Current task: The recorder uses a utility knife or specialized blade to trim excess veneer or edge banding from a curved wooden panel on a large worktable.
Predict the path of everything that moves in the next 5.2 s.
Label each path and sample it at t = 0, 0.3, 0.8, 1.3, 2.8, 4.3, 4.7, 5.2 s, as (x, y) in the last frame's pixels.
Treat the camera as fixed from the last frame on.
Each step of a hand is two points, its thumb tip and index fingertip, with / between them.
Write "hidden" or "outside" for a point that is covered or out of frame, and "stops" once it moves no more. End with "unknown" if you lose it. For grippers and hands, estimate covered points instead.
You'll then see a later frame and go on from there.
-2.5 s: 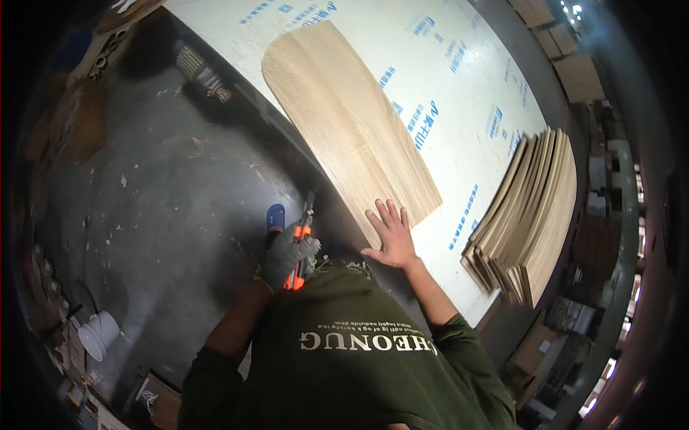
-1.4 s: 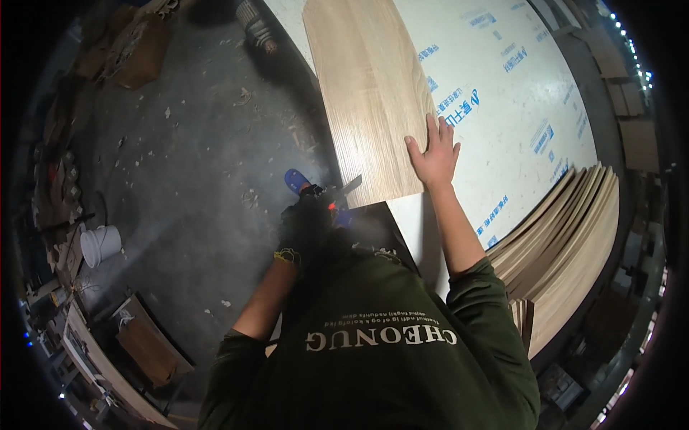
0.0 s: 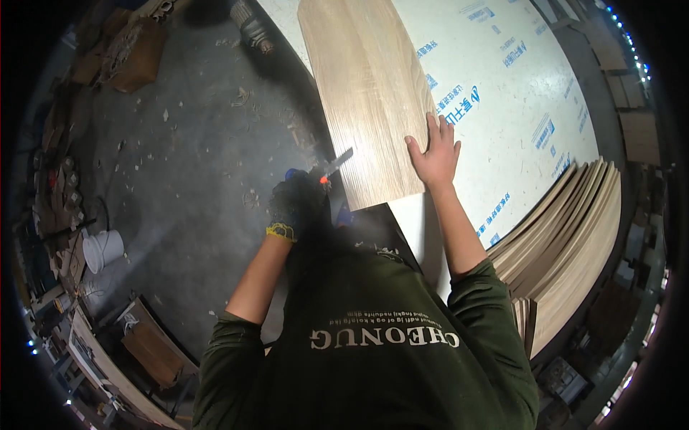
curved light wood panel: (368, 86) (368, 86) (368, 86) (368, 86) (385, 70) (419, 136) (415, 114) (404, 101)
orange utility knife: (325, 180) (318, 160) (313, 145) (313, 137) (269, 158) (290, 179) (277, 246) (301, 194)
left hand: (321, 186)/(315, 173) (316, 166)/(312, 152) (313, 150)/(310, 135) (309, 142)/(302, 130) (274, 161)/(268, 156) (305, 184)/(295, 175) (284, 243)/(291, 244) (299, 205)/(288, 189)

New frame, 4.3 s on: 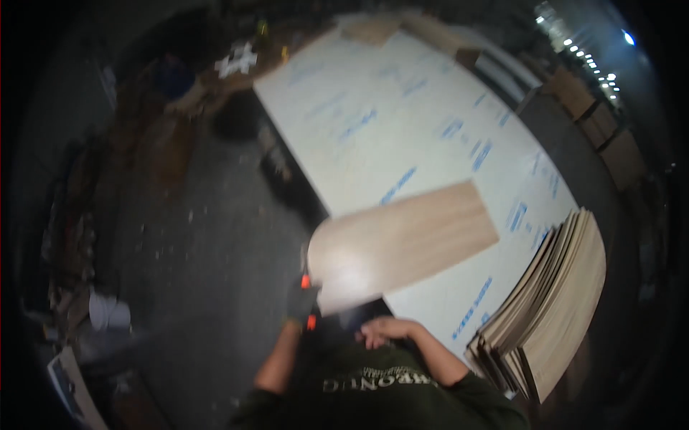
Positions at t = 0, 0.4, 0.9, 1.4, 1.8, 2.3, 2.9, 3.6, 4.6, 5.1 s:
curved light wood panel: (407, 243) (402, 225) (393, 216) (390, 215) (391, 216) (392, 217) (392, 217) (396, 219) (379, 205) (379, 206)
orange utility knife: (306, 283) (292, 337) (315, 294) (308, 294) (306, 291) (304, 278) (301, 255) (301, 242) (305, 262) (302, 260)
thin curled edge banding strip: hidden hidden hidden hidden hidden hidden (298, 234) (301, 219) (296, 243) (293, 240)
left hand: (318, 287)/(310, 281) (299, 335)/(305, 337) (314, 303)/(304, 289) (308, 300)/(297, 285) (303, 296)/(299, 281) (302, 283)/(298, 268) (297, 260)/(293, 250) (299, 247)/(294, 235) (305, 265)/(298, 265) (303, 262)/(297, 265)
right hand: (361, 330)/(360, 340) (328, 286)/(323, 286) (336, 243)/(315, 254) (329, 246)/(314, 254) (326, 248)/(313, 255) (327, 248)/(315, 256) (326, 251)/(312, 256) (339, 269)/(333, 270) (351, 274)/(348, 274) (344, 266)/(343, 272)

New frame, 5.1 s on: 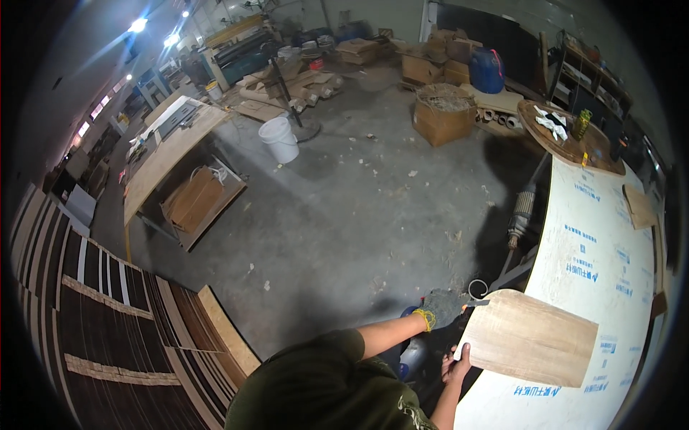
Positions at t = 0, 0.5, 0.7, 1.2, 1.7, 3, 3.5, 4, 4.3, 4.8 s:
curved light wood panel: (531, 340) (529, 338) (528, 343) (528, 341) (527, 341) (515, 351) (506, 353) stops
orange utility knife: (464, 306) (454, 299) (456, 303) (458, 299) (467, 284) (474, 313) (449, 330) (469, 320) (482, 316) (508, 304)
thin curled edge banding strip: (477, 289) (469, 280) (471, 284) (474, 280) (485, 279) (475, 315) (450, 332) (466, 326) (476, 323) (507, 320)
left hand: (464, 309)/(456, 304) (450, 302)/(451, 293) (454, 306)/(452, 297) (454, 299)/(457, 289) (462, 282)/(470, 272) (467, 315)/(479, 303) (442, 327)/(457, 319) (460, 319)/(472, 313) (475, 312)/(487, 306) (504, 304)/(511, 297)
right hand: (469, 343)/(462, 344) (457, 336)/(453, 333) (457, 340)/(454, 336) (454, 342)/(449, 338) (452, 343)/(448, 340) (445, 367)/(443, 360) (425, 389)/(427, 381) (423, 389)/(424, 382) (422, 390)/(425, 384) (421, 395)/(415, 393)

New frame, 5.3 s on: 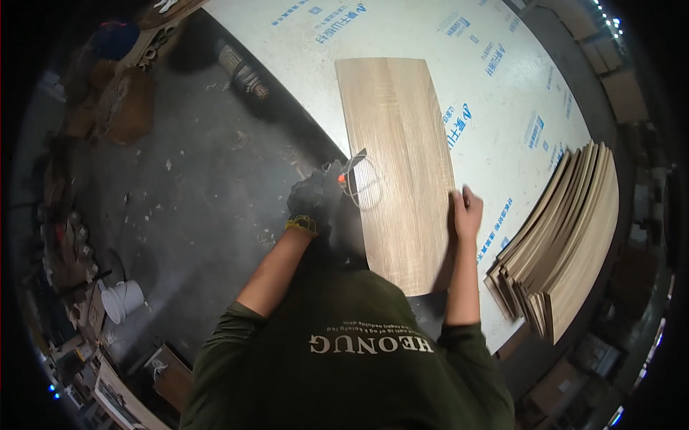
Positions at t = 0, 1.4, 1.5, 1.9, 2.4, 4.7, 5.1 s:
curved light wood panel: (401, 170) (351, 150) (352, 150) (351, 149) (348, 147) (377, 161) (376, 162)
orange utility knife: (342, 178) (284, 160) (282, 153) (275, 135) (268, 116) (297, 118) (301, 123)
thin curled edge banding strip: (363, 184) (297, 158) (293, 151) (281, 137) (276, 114) hidden hidden
left hand: (336, 184)/(332, 176) (281, 171)/(272, 163) (281, 164)/(271, 159) (276, 137)/(268, 126) (267, 122)/(257, 117) (293, 126)/(286, 129) (286, 127)/(283, 129)
right hand: (455, 193)/(464, 187) (398, 155)/(413, 139) (398, 156)/(414, 140) (400, 156)/(415, 140) (400, 157)/(415, 141) (426, 174)/(436, 160) (424, 177)/(434, 161)

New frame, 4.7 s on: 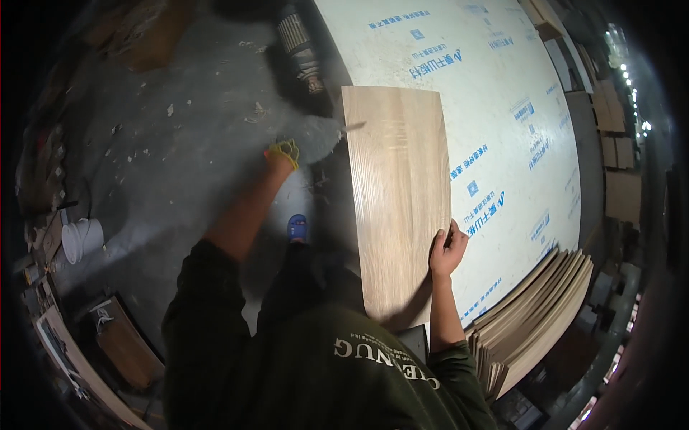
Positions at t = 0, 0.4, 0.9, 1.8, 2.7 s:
curved light wood panel: (401, 204) (398, 204) (395, 201) (392, 197) (387, 199)
orange utility knife: (339, 132) (339, 138) (320, 87) (340, 234) (319, 134)
left hand: (332, 140)/(323, 139) (322, 136)/(317, 136) (326, 91)/(329, 79) (336, 235)/(348, 223) (314, 136)/(324, 120)

